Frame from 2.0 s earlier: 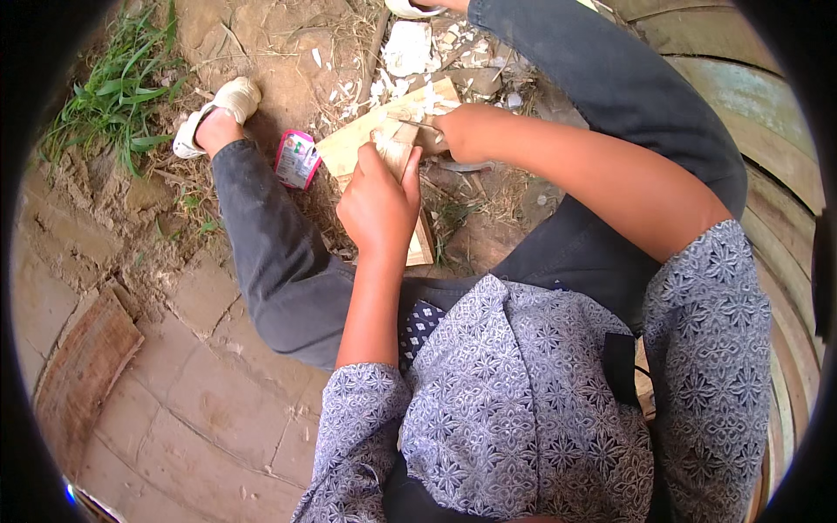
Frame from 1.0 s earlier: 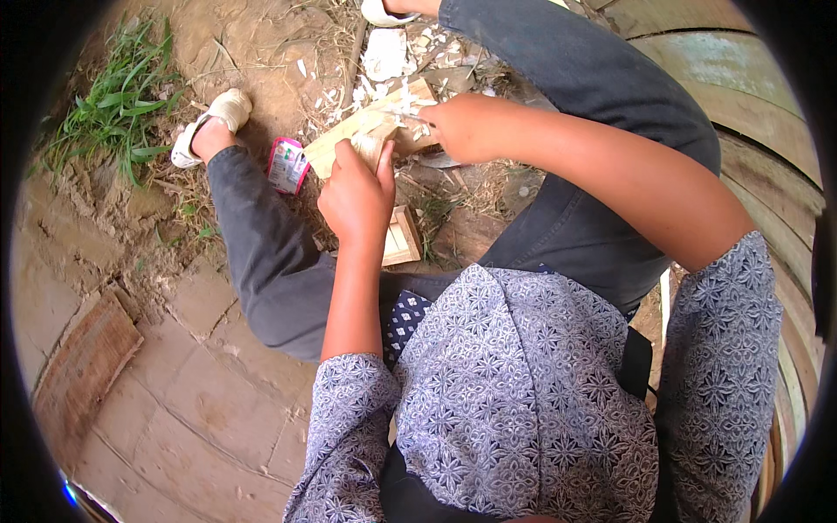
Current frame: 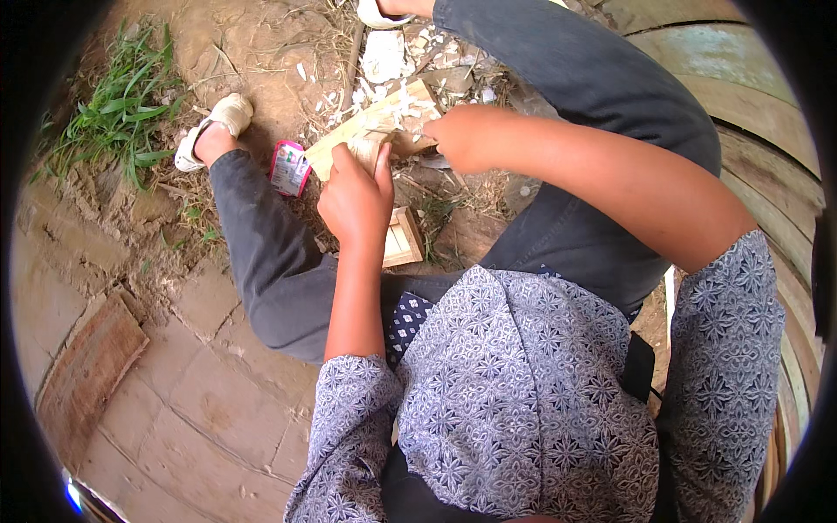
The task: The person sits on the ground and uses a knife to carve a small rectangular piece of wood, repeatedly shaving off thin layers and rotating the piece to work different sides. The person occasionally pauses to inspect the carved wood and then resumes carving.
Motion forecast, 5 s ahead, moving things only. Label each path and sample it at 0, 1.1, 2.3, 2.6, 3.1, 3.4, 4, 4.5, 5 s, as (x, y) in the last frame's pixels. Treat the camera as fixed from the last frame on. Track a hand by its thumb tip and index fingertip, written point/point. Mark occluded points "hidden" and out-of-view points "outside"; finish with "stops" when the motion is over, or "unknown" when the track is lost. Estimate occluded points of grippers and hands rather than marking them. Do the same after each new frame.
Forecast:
small pale wooden box piece: (368, 146) (369, 161) (364, 155) (356, 159) (351, 154) (363, 157) stops
carving knife: (412, 132) (368, 97) (385, 157) (370, 147) (383, 144) (382, 150) (374, 140) (386, 149) (394, 143)
left hand: (387, 149)/(348, 162) (391, 172)/(351, 165) (372, 167)/(342, 172) (370, 159)/(339, 170) (363, 158)/(333, 164) (372, 162)/(334, 159) stops
right hand: (459, 149)/(443, 140) (366, 134)/(381, 130) (421, 178)/(417, 164) (408, 170)/(410, 156) (405, 159)/(404, 145) (414, 169)/(415, 155) (405, 159)/(405, 143) (414, 170)/(415, 153) (416, 159)/(411, 145)

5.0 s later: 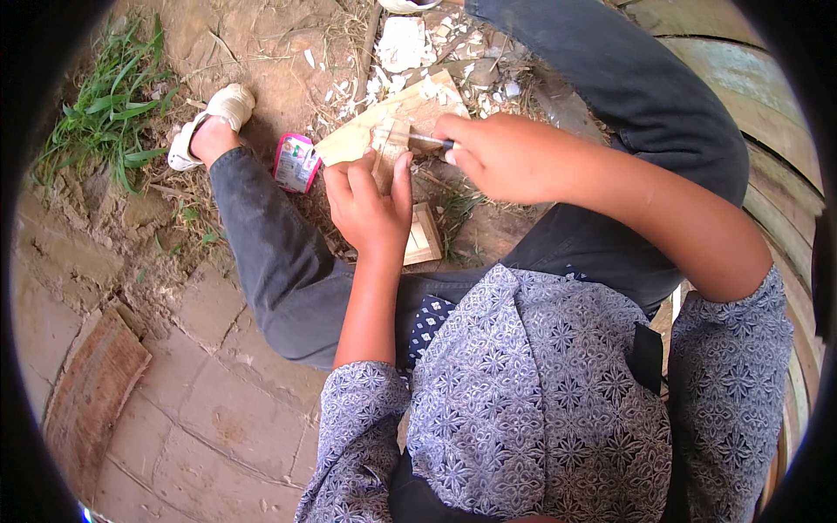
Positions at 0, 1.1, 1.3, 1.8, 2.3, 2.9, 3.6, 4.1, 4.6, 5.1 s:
small pale wooden box piece: (390, 149) (384, 157) (388, 154) (401, 150) (381, 140) (379, 150) (381, 148) (387, 162) (370, 140) (376, 144)
carving knife: (429, 139) (413, 144) (424, 146) (423, 135) (428, 120) (401, 132) (417, 120) (444, 95) (445, 108) (436, 149)
left hand: (401, 160)/(371, 156) (403, 171)/(358, 162) (402, 174)/(365, 158) (412, 177)/(382, 157) (389, 170)/(363, 154) (386, 170)/(361, 158) (384, 176)/(359, 156) (362, 149)/(340, 127) (404, 181)/(392, 171) (361, 167)/(353, 160)
right hand: (454, 157)/(446, 141) (448, 166)/(439, 149) (467, 172)/(459, 156) (480, 164)/(475, 146) (463, 143)/(467, 137) (451, 157)/(441, 145) (459, 149)/(451, 142) (450, 138)/(460, 122) (454, 127)/(451, 118) (468, 171)/(467, 167)

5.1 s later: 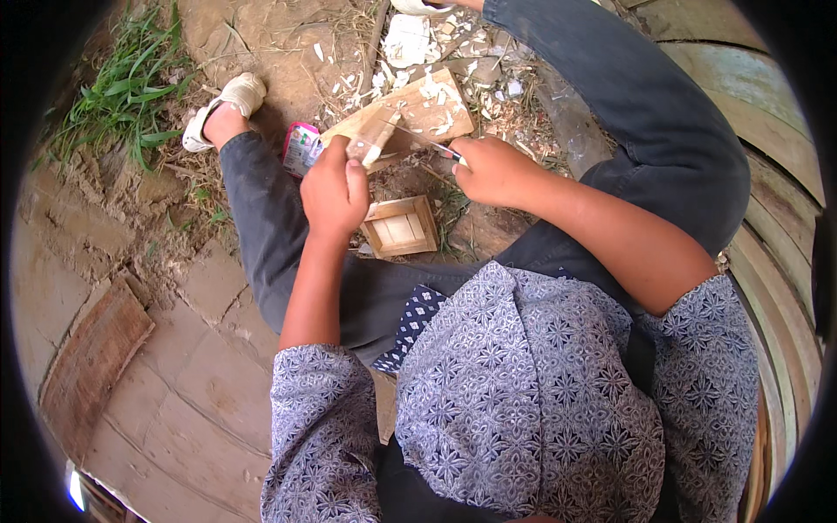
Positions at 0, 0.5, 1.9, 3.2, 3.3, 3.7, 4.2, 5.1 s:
carving knife: (432, 144) (416, 140) (390, 109) (411, 121) (411, 121) (396, 117) (402, 119) (398, 110)
left hand: (356, 159)/(350, 152) (395, 152)/(358, 162) (378, 131)/(345, 142) (382, 132)/(350, 147) (372, 132)/(343, 139) (364, 123)/(332, 142) (369, 127)/(340, 148) (380, 131)/(351, 140)
right hand: (461, 166)/(462, 163) (451, 168)/(455, 164) (425, 146)/(426, 139) (450, 154)/(445, 144) (446, 151)/(439, 137) (433, 149)/(432, 145) (430, 147)/(428, 141) (438, 139)/(434, 132)

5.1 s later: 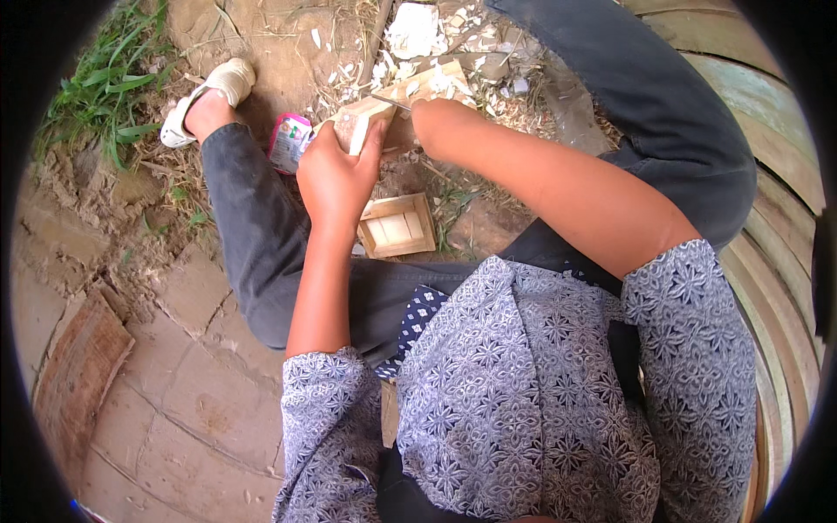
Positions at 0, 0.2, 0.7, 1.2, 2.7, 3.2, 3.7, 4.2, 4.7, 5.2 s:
small pale wooden box piece: (365, 124) (360, 124) (361, 129) (359, 142) (368, 131) (373, 136) (371, 134) (364, 132) (369, 134) (356, 137)
carving knife: (396, 103) (399, 101) (408, 104) (430, 120) (410, 108) (419, 113) (426, 114) (398, 105) (434, 115) (417, 111)
left hand: (382, 125)/(347, 135) (374, 120)/(336, 138) (373, 121)/(338, 130) (343, 109)/(335, 120) (322, 92)/(309, 102) (324, 95)/(312, 105) (323, 95)/(310, 106) (313, 98)/(310, 109) (315, 96)/(313, 107) (306, 100)/(305, 108)
right hand: (438, 135)/(432, 128) (433, 131)/(433, 128) (447, 134)/(439, 128) (456, 141)/(456, 137) (447, 134)/(452, 133) (445, 134)/(447, 129) (443, 130)/(458, 130) (413, 125)/(425, 120) (464, 136)/(465, 132) (452, 129)/(456, 125)

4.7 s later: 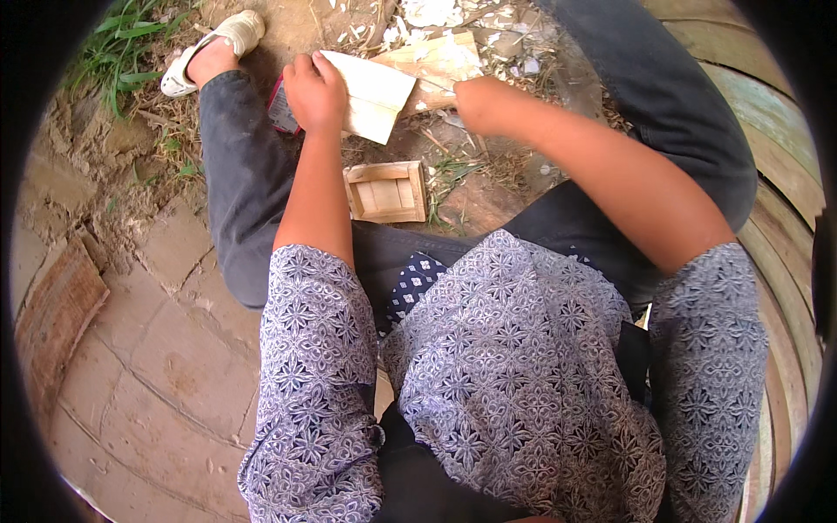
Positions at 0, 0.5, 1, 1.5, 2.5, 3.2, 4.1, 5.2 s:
carving knife: (438, 85) (422, 79) (433, 85) (428, 83) (406, 39) (435, 84) (432, 82) (463, 60)
left hand: (321, 55)/(317, 66) (311, 58)/(309, 67) (318, 59)/(316, 71) (318, 58)/(314, 68) (318, 60)/(316, 75) (321, 60)/(319, 71) (322, 58)/(318, 69) (348, 68)/(308, 77)
right hand: (465, 108)/(467, 105) (455, 100)/(459, 97) (446, 94)/(465, 104) (448, 95)/(453, 101) (404, 66)/(416, 72) (449, 92)/(435, 81) (435, 89)/(435, 80) (473, 79)/(468, 71)

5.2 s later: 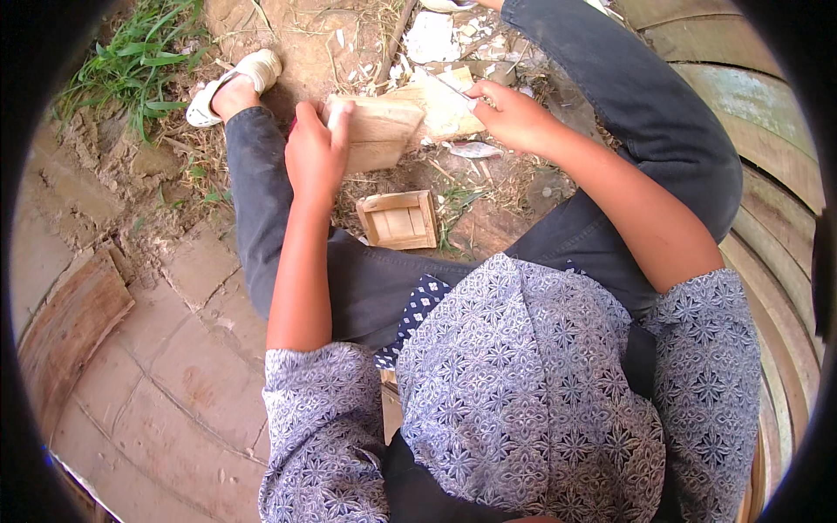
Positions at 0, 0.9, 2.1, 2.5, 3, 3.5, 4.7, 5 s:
small pale wooden box piece: (373, 132) (389, 130) (392, 147) (395, 151) stops
carving knife: (460, 93) (416, 123) (424, 144) (431, 137) (419, 145) (427, 152) (437, 136) (435, 137)
left hand: (355, 107)/(321, 115) (402, 154)/(369, 136) (404, 162)/(367, 153) (407, 167)/(370, 156) (410, 166)/(373, 151) (409, 166)/(371, 154) (418, 173)/(384, 157) (416, 168)/(380, 156)
right hand: (470, 111)/(467, 103) (435, 146)/(434, 132) (447, 159)/(441, 142) (448, 158)/(438, 149) (441, 159)/(431, 144) (442, 158)/(436, 141) (454, 152)/(452, 150) (453, 154)/(449, 138)

